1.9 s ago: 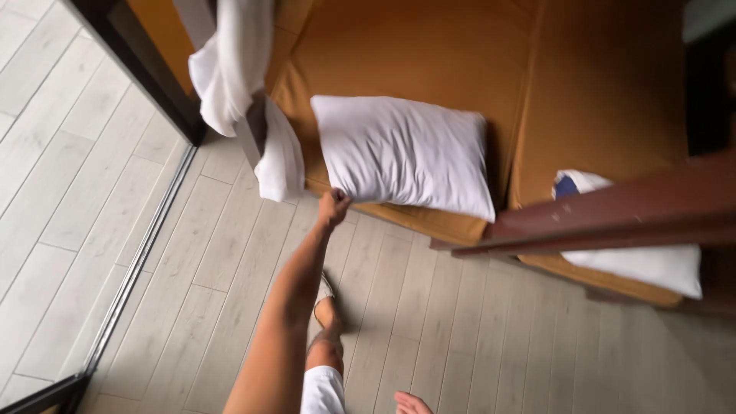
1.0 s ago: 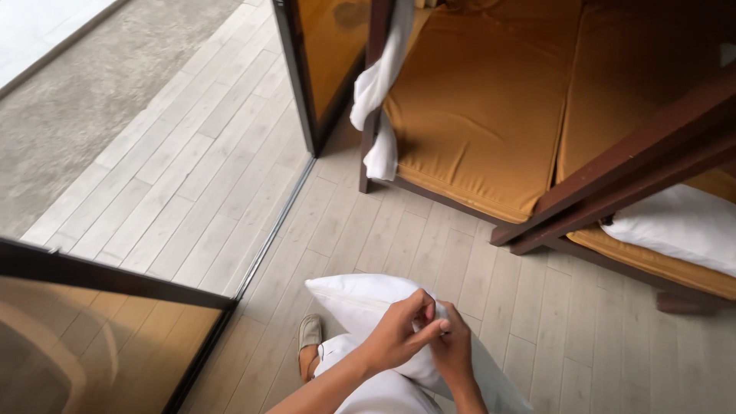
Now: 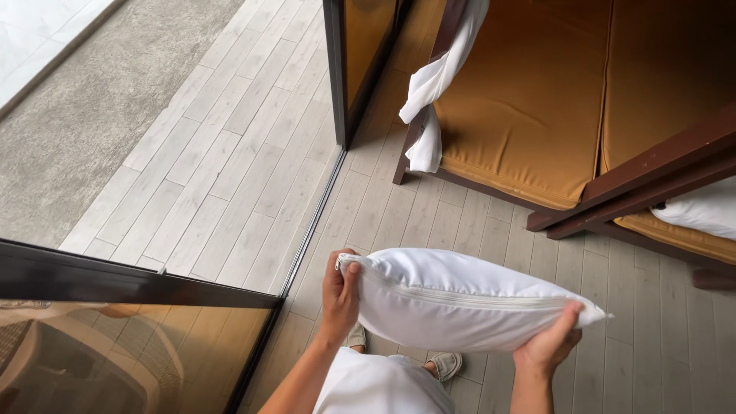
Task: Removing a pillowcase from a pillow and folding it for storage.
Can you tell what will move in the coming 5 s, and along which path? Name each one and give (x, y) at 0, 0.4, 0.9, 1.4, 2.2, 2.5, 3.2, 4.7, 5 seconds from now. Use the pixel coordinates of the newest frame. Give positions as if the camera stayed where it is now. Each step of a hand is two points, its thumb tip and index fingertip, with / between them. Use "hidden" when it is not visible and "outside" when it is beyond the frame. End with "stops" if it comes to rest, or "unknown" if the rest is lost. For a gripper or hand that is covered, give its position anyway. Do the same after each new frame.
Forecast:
white zippered pillowcase: (460, 301) (347, 294) (402, 276) (424, 280) (420, 285) (424, 290) (440, 298) (470, 335) (561, 349)
navy star-patterned pillow: hidden hidden hidden hidden hidden hidden (429, 306) (544, 377) outside
left hand: (355, 263)/(362, 259) (407, 287)/(394, 282) (421, 292)/(401, 288) (430, 303)/(416, 293) (414, 284)/(417, 294) (400, 275)/(406, 285) (380, 263)/(388, 276) (464, 286)/(466, 303) (535, 317)/(532, 329)
right hand: (581, 309)/(560, 296) (427, 302)/(442, 278) (393, 298)/(409, 287) (420, 295)/(427, 305) (426, 304)/(429, 317) (440, 315)/(443, 327) (489, 339)/(489, 346) (502, 345)/(505, 324) (520, 367)/(554, 352)

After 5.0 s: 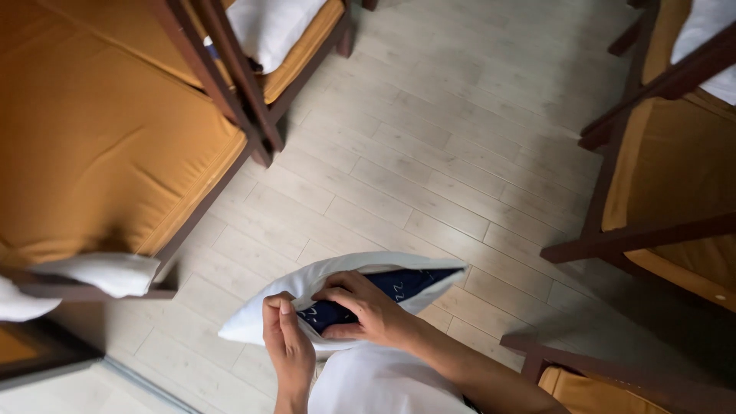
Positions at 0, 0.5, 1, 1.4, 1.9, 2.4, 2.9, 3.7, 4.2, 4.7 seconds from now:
white zippered pillowcase: (316, 285) (377, 228) (403, 227) (351, 231) (359, 213) (427, 253) (396, 284) (326, 276) (288, 263) (328, 235)
navy star-patterned pillow: (374, 290) (430, 268) (400, 259) (406, 251) (397, 211) (433, 200) (437, 220) (409, 246) (399, 274) (404, 269)
left hand: (283, 305)/(297, 306) (340, 234)/(351, 236) (350, 228)/(364, 235) (339, 208)/(334, 215) (445, 320)/(423, 282) (384, 266)/(375, 272) (368, 285)/(358, 279) (330, 234)/(343, 239) (324, 273)/(314, 263) (325, 251)/(304, 229)
right hand: (325, 339)/(316, 299) (368, 264)/(376, 251) (393, 251)/(406, 259) (433, 222)/(433, 233) (444, 158)/(434, 157) (478, 186)/(517, 173) (453, 210)/(443, 217) (417, 226)/(428, 228) (366, 254)/(374, 241) (368, 301)/(385, 303)

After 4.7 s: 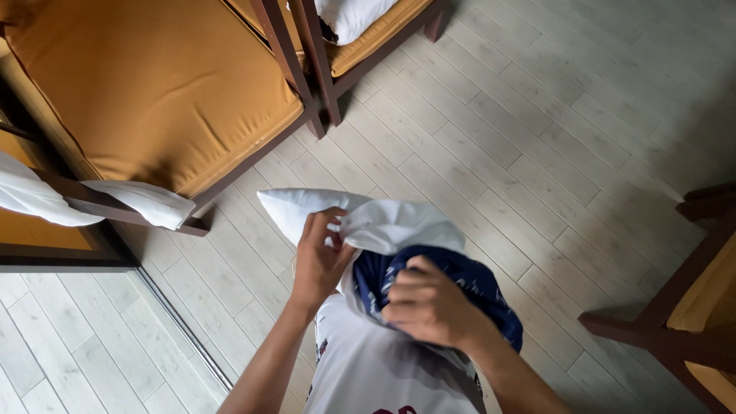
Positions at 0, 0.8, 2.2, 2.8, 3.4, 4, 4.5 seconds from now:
white zippered pillowcase: (368, 227) (313, 257) (329, 252) (280, 271) (264, 285) (304, 219) (327, 247)
navy star-patterned pillow: (431, 290) (417, 298) (414, 285) (385, 293) (416, 312) (408, 295) (428, 293)
left hand: (359, 242)/(346, 214) (396, 247)/(393, 235) (333, 217)/(338, 225) (355, 241)/(332, 247) (355, 265)/(352, 269) (285, 267)/(281, 256) (393, 240)/(382, 213)
right hand: (384, 308)/(400, 318) (352, 377)/(360, 381) (382, 304)/(375, 306) (365, 345)/(365, 348) (397, 249)/(411, 212) (404, 282)/(412, 275) (364, 365)/(374, 365)

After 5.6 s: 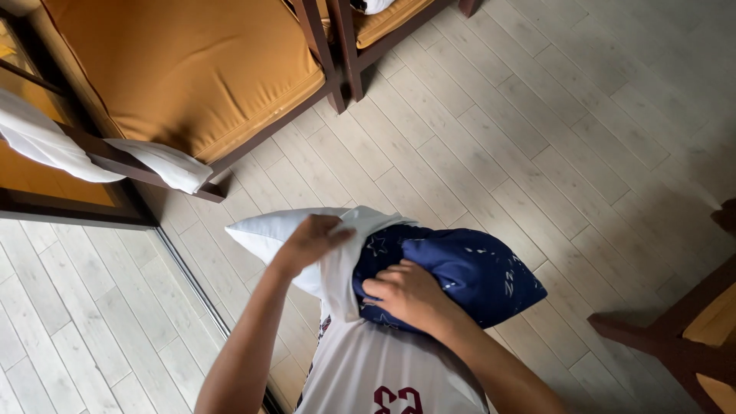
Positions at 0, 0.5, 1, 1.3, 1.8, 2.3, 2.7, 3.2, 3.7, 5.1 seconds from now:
white zippered pillowcase: (322, 251) (336, 254) (332, 267) (325, 277) (268, 284) (229, 311) (207, 359) (196, 378) outside (222, 308)
navy star-patterned pillow: (443, 276) (450, 254) (449, 274) (433, 281) (395, 282) (335, 268) (323, 306) (327, 290) (317, 313) (343, 363)
left hand: (348, 234)/(346, 239) (331, 256)/(330, 253) (372, 234)/(358, 233) (358, 238)/(349, 236) (306, 303)/(300, 308) (212, 332)/(245, 303) (227, 348)/(226, 361) (139, 382)/(161, 369) (229, 408)/(239, 389) (164, 371)/(169, 364)
right hand: (367, 299)/(376, 294) (441, 255)/(461, 268) (389, 340)/(405, 346) (440, 265)/(452, 266) (369, 248)/(373, 237) (299, 297)/(294, 284) (303, 366)/(308, 358) (331, 332)/(334, 318) (340, 350)/(323, 283) (331, 316)/(327, 312)

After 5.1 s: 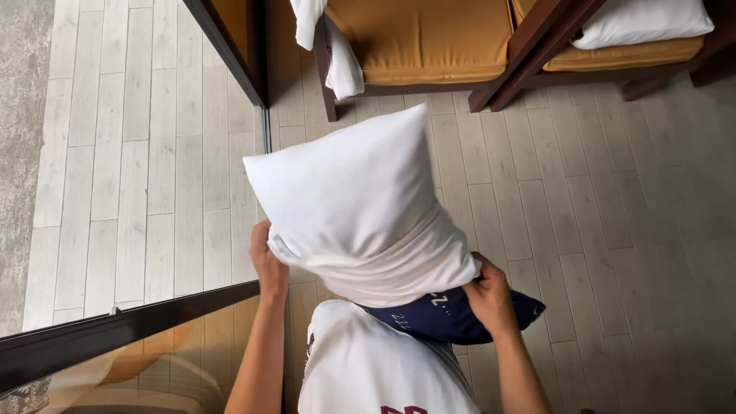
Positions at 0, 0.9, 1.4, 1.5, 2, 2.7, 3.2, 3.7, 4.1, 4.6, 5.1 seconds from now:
white zippered pillowcase: (362, 207) (370, 258) (375, 269) (381, 256) (358, 230) (368, 237) (373, 269) (333, 252) (354, 259) (405, 248) (376, 236)
navy star-patterned pillow: (443, 316) (507, 322) (489, 319) (478, 309) (485, 283) (484, 301) (480, 266) (432, 264) (495, 304) (463, 325) (513, 263)
left hand: (280, 227)/(284, 223) (357, 239)/(349, 221) (391, 268)/(380, 274) (383, 268)/(375, 271) (353, 250)/(343, 215) (342, 196)/(330, 169) (360, 242)/(347, 261) (261, 241)/(238, 257) (330, 220)/(310, 218) (405, 251)/(393, 246) (370, 181)/(347, 187)
right hand: (454, 272)/(451, 266) (414, 316)/(412, 293) (447, 273)/(443, 261) (454, 232)/(459, 227) (412, 258)/(432, 251) (412, 327)/(431, 330) (429, 292)/(444, 250) (413, 289)/(422, 262) (419, 345)/(428, 327) (464, 246)/(462, 243) (460, 235)/(477, 254)

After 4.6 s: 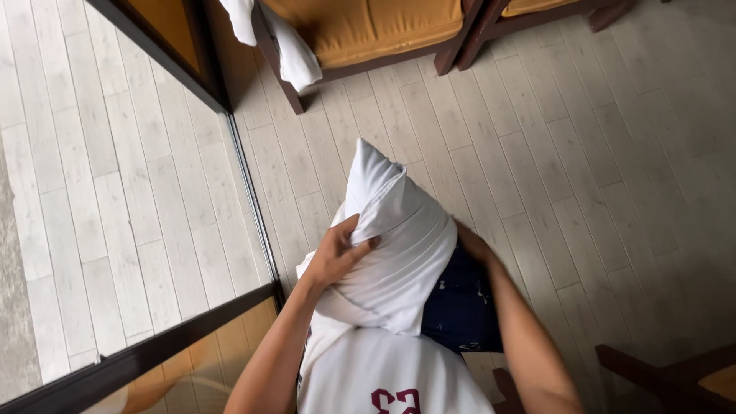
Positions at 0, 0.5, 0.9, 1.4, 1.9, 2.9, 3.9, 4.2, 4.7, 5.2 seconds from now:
white zippered pillowcase: (385, 241) (353, 235) (333, 230) (374, 258) (335, 249) (386, 240) (374, 269) (390, 270) (352, 244) (329, 220)
navy star-patterned pillow: (462, 299) (494, 237) (479, 249) (487, 271) (470, 267) (469, 214) (509, 284) (487, 284) (470, 261) (460, 260)
left hand: (385, 245)/(373, 242) (334, 180)/(314, 190) (254, 171)/(251, 172) (378, 249)/(373, 251) (247, 247)/(245, 237) (381, 282)/(379, 271) (374, 259)/(376, 231) (404, 343)/(400, 328) (291, 270)/(241, 235) (206, 178)/(210, 196)
right hand: (449, 221)/(448, 217) (437, 218)/(458, 233) (442, 296)/(461, 300) (441, 271)/(447, 229) (432, 299)/(443, 301) (454, 203)/(453, 188) (483, 324)/(494, 320) (436, 215)/(426, 205) (469, 195)/(471, 203) (520, 233)/(516, 237)

